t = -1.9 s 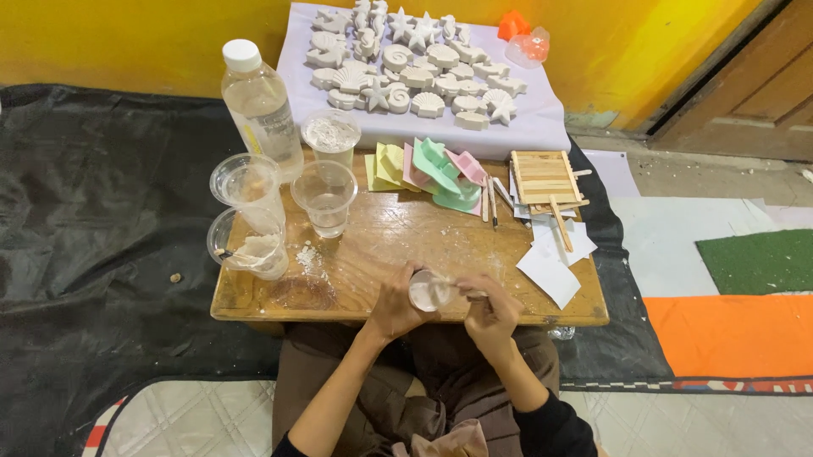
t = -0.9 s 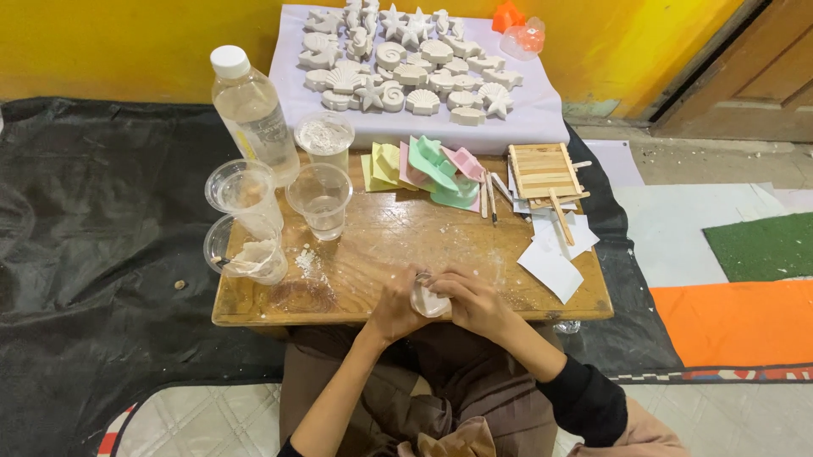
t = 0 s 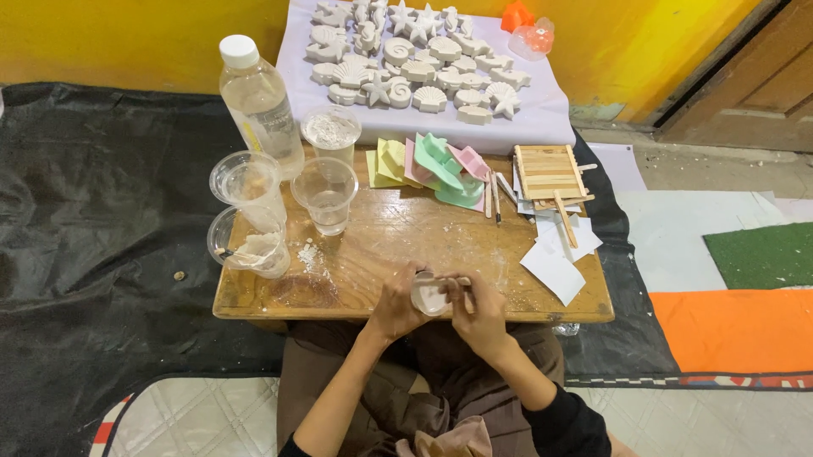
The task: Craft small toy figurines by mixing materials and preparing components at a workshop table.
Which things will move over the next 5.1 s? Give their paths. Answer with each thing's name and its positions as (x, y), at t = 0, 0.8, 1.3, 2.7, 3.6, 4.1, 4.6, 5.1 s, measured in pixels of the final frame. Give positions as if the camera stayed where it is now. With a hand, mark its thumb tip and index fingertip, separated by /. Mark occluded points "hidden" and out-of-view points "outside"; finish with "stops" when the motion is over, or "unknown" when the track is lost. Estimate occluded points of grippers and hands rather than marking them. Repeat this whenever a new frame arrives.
wooden stirring stick: (442, 282) (443, 293) (453, 293) (438, 279) (441, 279) (450, 286) (453, 270) (466, 284)
left hand: (449, 306)/(431, 279) (455, 309)/(436, 275) (453, 303)/(430, 268) (445, 306)/(426, 270) (450, 306)/(439, 269) (450, 303)/(443, 267) (448, 290)/(440, 262) (453, 284)/(434, 262)
right hand: (450, 283)/(444, 279) (454, 292)/(441, 298) (464, 295)/(452, 291) (465, 278)/(439, 286) (447, 286)/(441, 290) (455, 284)/(452, 298) (457, 273)/(458, 274) (466, 275)/(470, 280)

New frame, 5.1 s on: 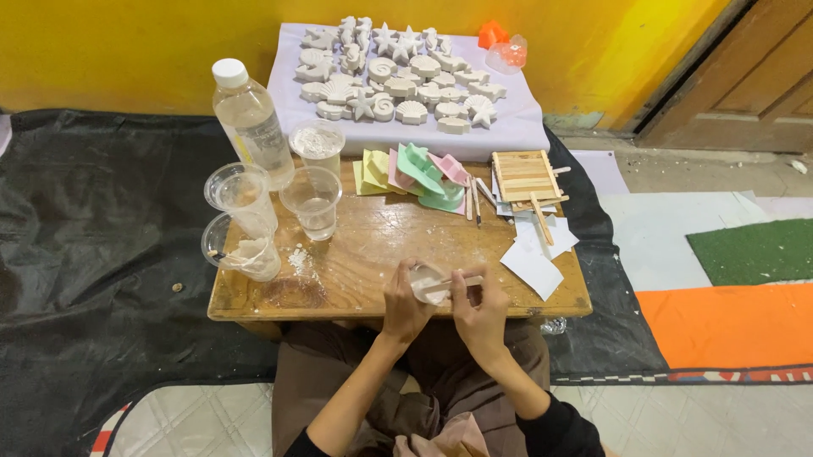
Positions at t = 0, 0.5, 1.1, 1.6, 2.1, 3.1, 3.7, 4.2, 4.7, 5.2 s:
small clear plastic mixing cup: (428, 283) (429, 286) (432, 293) (431, 292) (436, 295) (432, 290) (435, 298) (436, 301) (437, 298) (435, 288)
wooden stirring stick: (453, 283) (440, 285) (437, 290) (430, 292) (440, 282) (449, 279) (439, 297) (447, 300) (447, 301) (454, 284)
left hand: (442, 285)/(424, 264) (448, 293)/(428, 270) (456, 302)/(433, 274) (453, 306)/(438, 279) (452, 293)/(438, 281) (455, 295)/(432, 272) (451, 323)/(443, 282) (451, 320)/(445, 281) (453, 316)/(445, 281) (449, 294)/(436, 270)
right hand: (452, 274)/(457, 279) (443, 280)/(441, 284) (443, 288)/(436, 301) (437, 307)/(435, 316) (445, 289)/(443, 296) (465, 273)/(466, 280) (443, 292)/(440, 307) (454, 299)/(447, 317) (459, 297)/(447, 312) (458, 281)/(463, 286)

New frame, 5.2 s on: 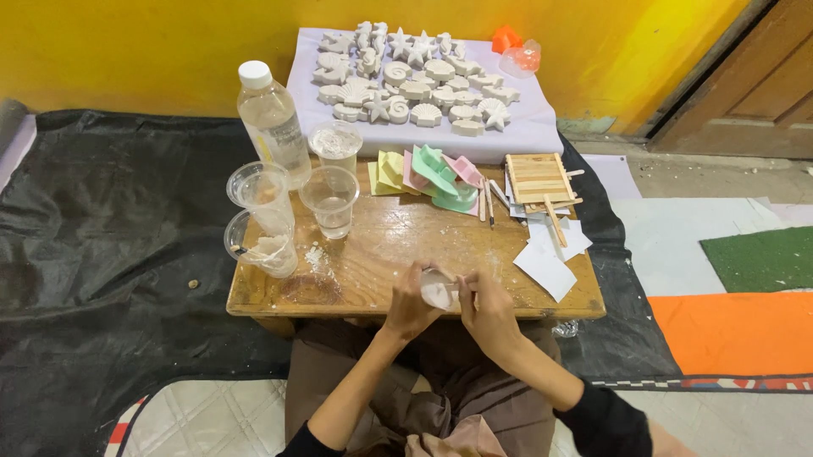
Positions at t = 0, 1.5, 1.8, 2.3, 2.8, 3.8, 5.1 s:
small clear plastic mixing cup: (437, 289) (433, 291) (433, 292) (427, 295) (400, 299) (405, 308) (407, 300)
wooden stirring stick: (455, 286) (450, 285) (445, 287) (442, 296) (426, 296) stops
yellow silicone mold: (390, 171) (390, 171) (390, 171) (390, 171) (390, 171) (381, 186) (539, 256)
left hand: (451, 296)/(438, 272) (453, 303)/(429, 277) (453, 302)/(429, 277) (456, 312)/(430, 279) (427, 304)/(402, 280) (434, 325)/(387, 259) (428, 313)/(403, 269)
right hand: (459, 283)/(464, 287) (461, 289)/(459, 293) (456, 288)/(452, 291) (441, 290)/(441, 293) (507, 235)/(514, 226) (391, 216)/(387, 187) (545, 274)/(562, 289)

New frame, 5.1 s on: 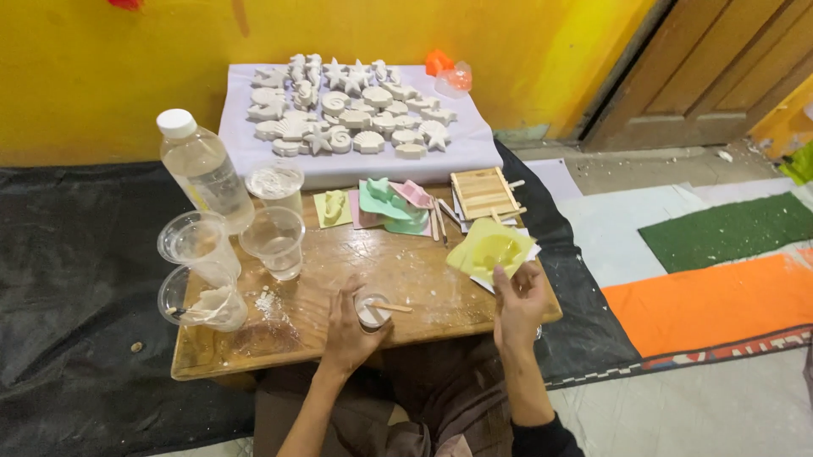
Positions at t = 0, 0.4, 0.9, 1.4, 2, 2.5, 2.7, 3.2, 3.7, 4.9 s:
small clear plastic mixing cup: (372, 312) (372, 310) (369, 311) (373, 305) (395, 293) (399, 290) (400, 288) (404, 285) stops
wooden stirring stick: (391, 307) (391, 307) (391, 307) (390, 306) (413, 307) (422, 286) (423, 287) (431, 284) (420, 286) (422, 300)
yellow silicone mold: (489, 251) (424, 283) (418, 302) (414, 310) stops
left hand: (395, 322)/(365, 282) (391, 324)/(363, 295) (386, 325)/(368, 296) (384, 324)/(377, 291) (396, 317)/(403, 277) (390, 317)/(404, 276) (386, 313)/(400, 274) (391, 282)/(404, 266) (381, 277)/(413, 258) (384, 272)/(415, 258)
right hand: (498, 268)/(515, 279) (457, 291)/(473, 281) (437, 316)/(447, 302) (399, 309)/(394, 299) (418, 306)/(413, 307) (429, 282)/(421, 287) (431, 283)/(422, 287) (432, 283)/(427, 281) (425, 300)/(426, 295) (426, 306)/(429, 306)

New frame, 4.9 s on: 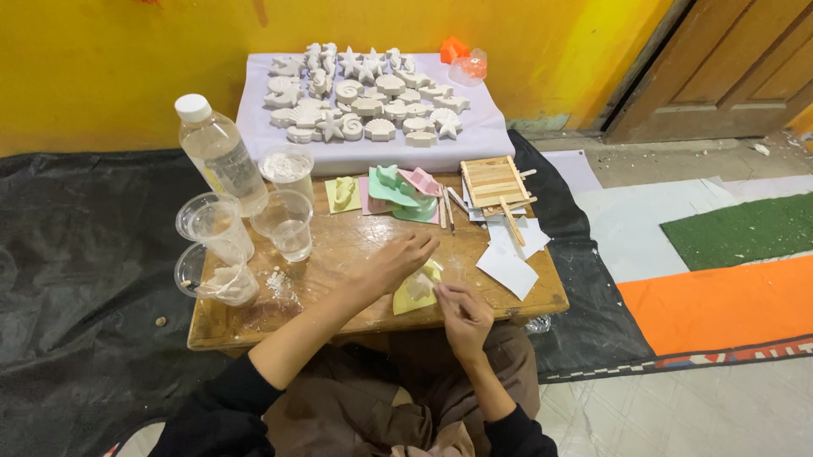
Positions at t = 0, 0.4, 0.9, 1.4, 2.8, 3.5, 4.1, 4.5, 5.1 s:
right hand: (435, 290)/(438, 290) (441, 292)/(444, 294) (417, 297)/(423, 296) (417, 301)/(418, 306) (436, 290)/(433, 295) (440, 300)/(434, 299) (444, 296)/(440, 298) (445, 300)/(440, 304) (443, 293)/(438, 294)

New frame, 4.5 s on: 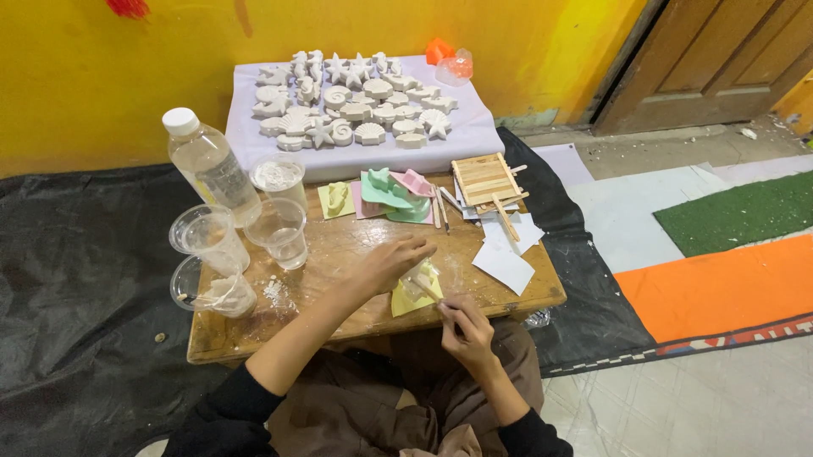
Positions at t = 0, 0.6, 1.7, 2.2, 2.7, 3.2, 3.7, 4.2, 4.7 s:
wooden stirring stick: (429, 291) (427, 287) (417, 282) (422, 272) (437, 269) (439, 273) (431, 282) (437, 281) (443, 283)
right hand: (439, 305)/(435, 310) (438, 298)/(432, 300) (418, 293)/(414, 299) (427, 285)/(424, 290) (438, 278)/(439, 281) (440, 283)/(444, 291) (435, 294)/(434, 296) (443, 291)/(444, 297) (446, 293)/(445, 297)

